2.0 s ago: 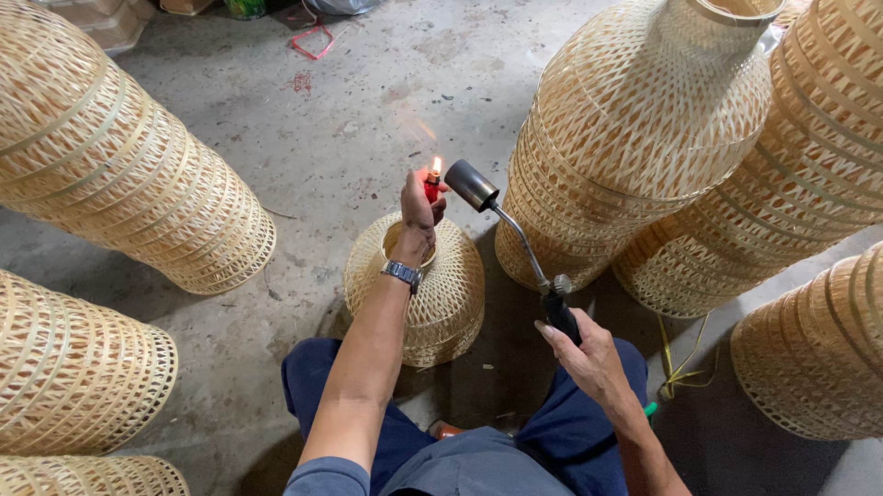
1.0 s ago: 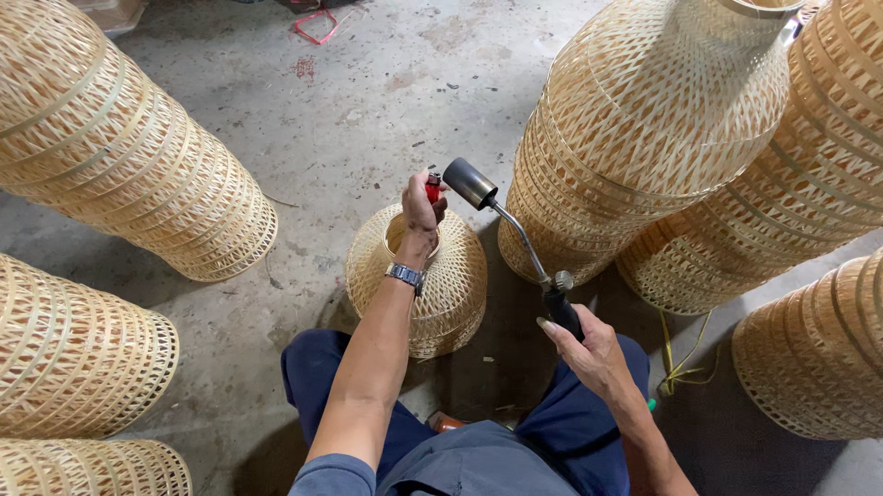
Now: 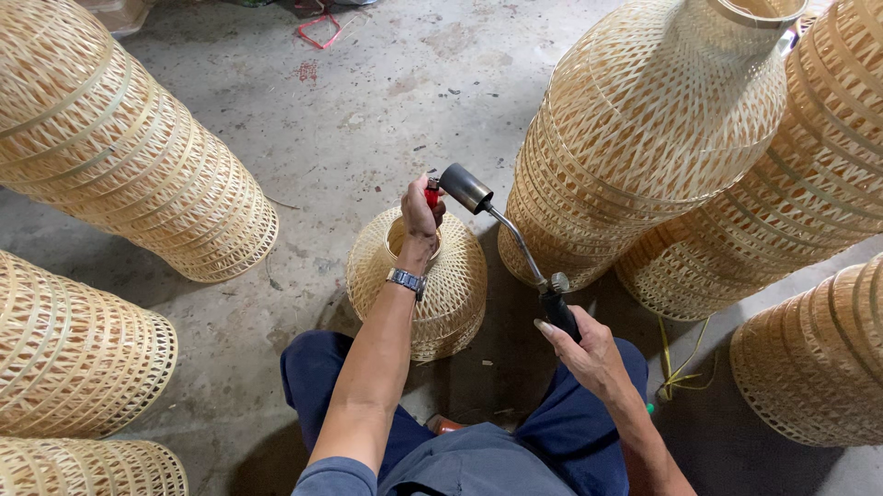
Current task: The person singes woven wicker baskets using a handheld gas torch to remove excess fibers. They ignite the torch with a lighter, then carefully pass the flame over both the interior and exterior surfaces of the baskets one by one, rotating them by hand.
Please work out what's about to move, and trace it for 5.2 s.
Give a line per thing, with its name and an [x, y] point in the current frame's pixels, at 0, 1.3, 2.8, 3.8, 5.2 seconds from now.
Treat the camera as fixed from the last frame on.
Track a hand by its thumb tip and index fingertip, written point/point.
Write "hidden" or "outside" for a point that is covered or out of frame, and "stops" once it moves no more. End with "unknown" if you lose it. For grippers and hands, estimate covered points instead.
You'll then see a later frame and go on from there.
gas torch with black handle: [530, 258] [528, 259] [554, 233] [637, 278] [532, 269]
red lighter: [432, 196] hidden [514, 305] outside hidden
left hand: [416, 175]/[438, 193] [420, 176]/[423, 198] [515, 309]/[521, 298] outside [433, 352]/[430, 352]
right hand: [546, 326]/[549, 331] [544, 326]/[549, 331] [559, 305]/[563, 310] [619, 369]/[619, 354] [578, 311]/[587, 290]

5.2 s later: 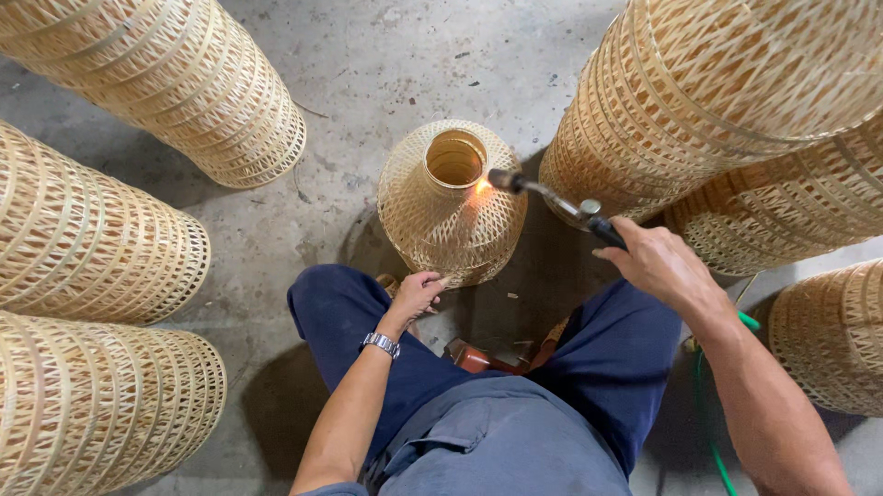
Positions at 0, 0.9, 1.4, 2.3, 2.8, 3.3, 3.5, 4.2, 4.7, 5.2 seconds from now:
gas torch with black handle: [559, 203] [533, 112] [548, 165] [550, 168] [546, 167] [540, 168] [538, 172] [537, 171] [537, 169] [518, 209]
left hand: [447, 281]/[445, 280] [475, 239]/[467, 218] [599, 227]/[584, 188] [597, 228]/[588, 194] [600, 230]/[585, 189] [586, 231]/[571, 178] [589, 226]/[584, 187] [588, 224]/[578, 194] [587, 233]/[571, 182] [491, 275]/[480, 266]
right hand: [603, 252]/[618, 231] [572, 204]/[582, 175] [576, 257]/[589, 239] [575, 260]/[590, 237] [577, 261]/[592, 241] [575, 255]/[589, 233] [571, 259]/[586, 235] [569, 259]/[582, 235] [572, 260]/[584, 238] [555, 269]/[575, 248]

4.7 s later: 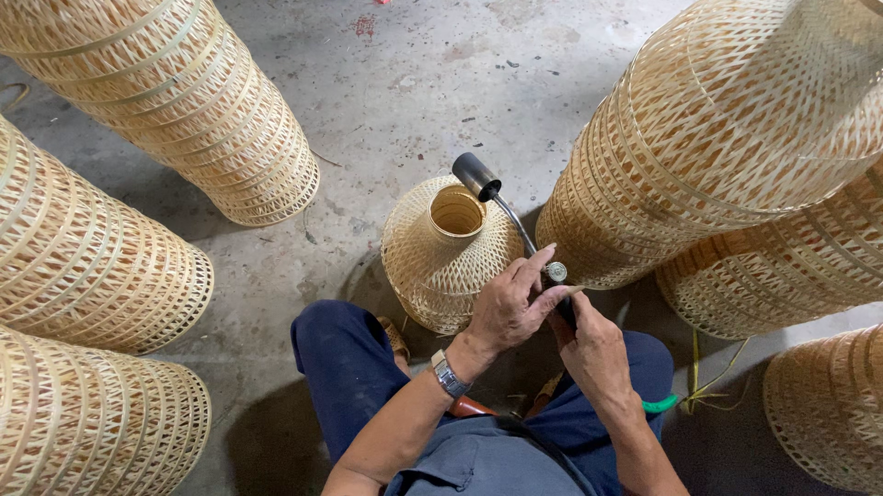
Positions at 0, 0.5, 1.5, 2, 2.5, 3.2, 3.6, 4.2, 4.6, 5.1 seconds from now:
gas torch with black handle: [521, 233] [503, 267] [539, 267] [554, 205] [523, 183] [509, 204] [456, 168] [538, 186] [548, 254] [542, 270]
woven wicker basket with narrow neck: [450, 242] [450, 242] [442, 241] [446, 242] [447, 244] [440, 241] [444, 246] [433, 239] [448, 232] [451, 197]
left hand: [564, 293]/[551, 247] [476, 327]/[466, 317] [432, 312]/[421, 304] [406, 296]/[397, 289] [408, 296]/[398, 287] [408, 296]/[397, 288] [414, 298]/[402, 291] [424, 286]/[415, 263] [466, 239]/[463, 228] [436, 195]/[430, 204]
right hand: [551, 317]/[563, 297] [536, 325]/[554, 306] [570, 314]/[583, 300] [596, 243]/[610, 247] [570, 208]/[587, 203] [552, 219]/[568, 213] [496, 182]/[521, 176] [578, 210]/[596, 212] [576, 294]/[591, 286] [575, 328]/[585, 306]

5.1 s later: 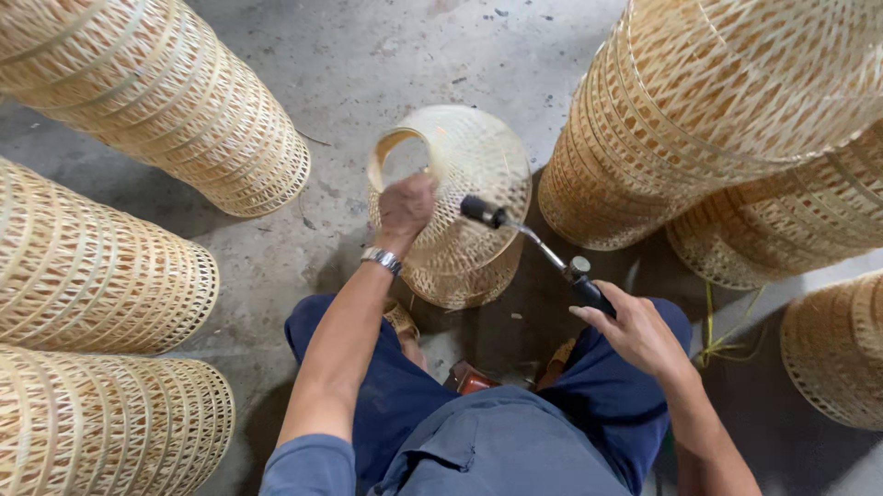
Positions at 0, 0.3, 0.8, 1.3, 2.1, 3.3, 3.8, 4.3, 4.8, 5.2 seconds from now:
gas torch with black handle: [545, 251] [507, 234] [484, 229] [492, 218] [491, 208] [449, 225] [440, 226] [432, 227] [493, 211] [480, 220]
woven wicker basket with narrow neck: [444, 182] [398, 124] [317, 120] [307, 128] [308, 128] [319, 128] [316, 131] [315, 137] [311, 131] [300, 137]
left hand: [430, 180]/[425, 189] [357, 157]/[361, 166] [275, 169]/[281, 162] [265, 183]/[263, 173] [263, 185]/[271, 175] [262, 189]/[263, 175] [271, 189]/[277, 177] [275, 194]/[282, 180] [256, 195]/[264, 188] [244, 202]/[250, 193]
right hand: [582, 309]/[593, 285] [554, 308]/[558, 281] [525, 300]/[531, 273] [521, 283]/[530, 259] [511, 271]/[524, 254] [491, 286]/[498, 262] [479, 289]/[485, 264] [470, 289]/[479, 268] [515, 277]/[527, 257] [514, 281]/[524, 253]

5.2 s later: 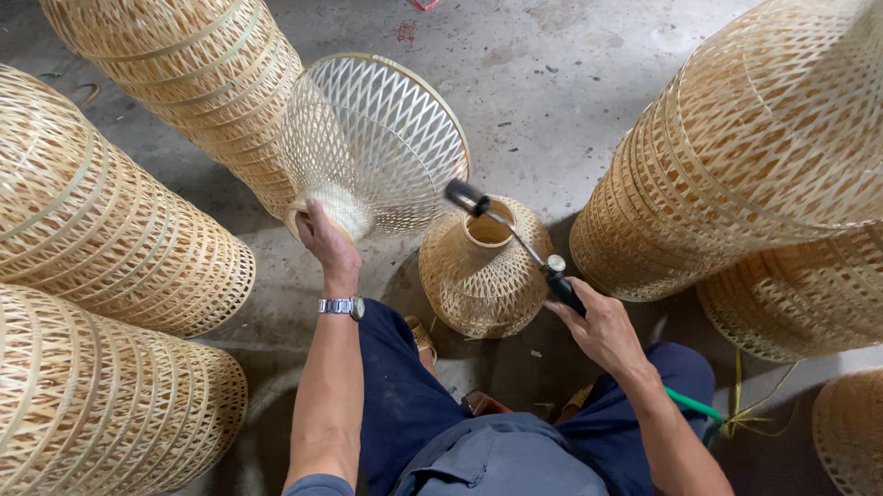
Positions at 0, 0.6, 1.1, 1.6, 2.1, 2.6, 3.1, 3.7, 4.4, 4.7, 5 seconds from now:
gas torch with black handle: [524, 244] [501, 248] [521, 229] [494, 242] [482, 244] [540, 229] [538, 232] [527, 235] [519, 237] [484, 246] [476, 248]
woven wicker basket with narrow neck: [367, 153] [374, 156] [369, 150] [369, 143] [381, 142] [372, 147] [378, 143] [373, 147] [384, 142] [373, 139] [367, 143]
left hand: [310, 204]/[315, 198] [322, 204]/[328, 197] [334, 209]/[333, 201] [328, 197]/[330, 187] [342, 195]/[345, 183] [326, 199]/[326, 185] [332, 198]/[330, 184] [329, 200]/[327, 187] [340, 196]/[336, 178] [332, 193]/[336, 174] [337, 193]/[339, 182]
right hand: [553, 305]/[563, 280] [539, 307]/[546, 283] [547, 286]/[559, 271] [524, 303]/[535, 282] [512, 310]/[519, 281] [552, 294]/[565, 280] [556, 296]/[569, 276] [543, 296]/[553, 279] [550, 303]/[561, 286] [527, 311]/[531, 283] [521, 309]/[530, 282]

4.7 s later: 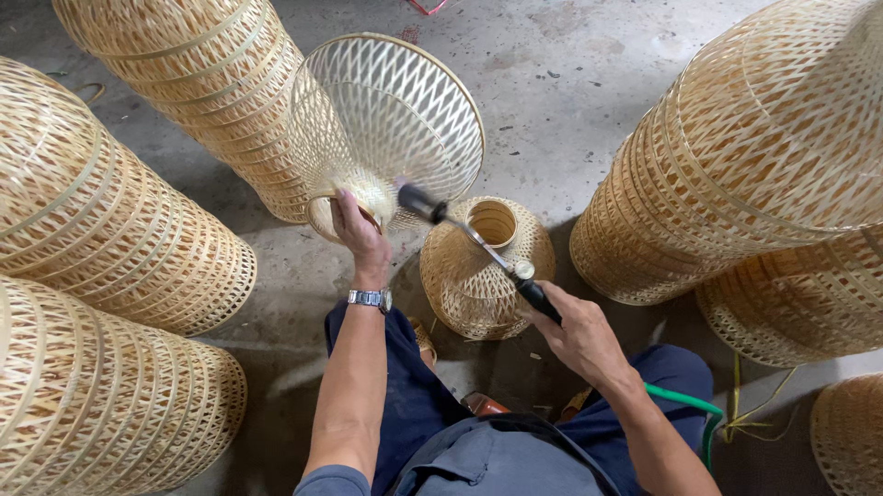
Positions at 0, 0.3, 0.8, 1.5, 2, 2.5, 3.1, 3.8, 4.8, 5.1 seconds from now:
gas torch with black handle: [487, 248] [478, 250] [528, 235] [502, 232] [522, 235] [509, 226] [548, 181] [531, 165] [586, 86] [571, 51]
woven wicker basket with narrow neck: [379, 142] [373, 145] [377, 144] [375, 141] [368, 132] [367, 118] [361, 105] [359, 95] [367, 91] [379, 94]
left hand: [338, 194]/[341, 175] [342, 194]/[344, 183] [332, 197]/[330, 182] [345, 192]/[346, 176] [345, 189]/[344, 173] [381, 198]/[384, 195] [378, 208]/[374, 207] [378, 213]/[381, 203] [362, 223]/[371, 196] [368, 223]/[375, 201]
right hand: [528, 313]/[533, 285] [523, 310]/[532, 284] [557, 298]/[566, 276] [537, 297]/[547, 274] [556, 296]/[566, 270] [543, 290]/[549, 261] [585, 251]/[592, 222] [569, 241]/[583, 211] [625, 159]/[637, 136] [619, 129]/[627, 115]

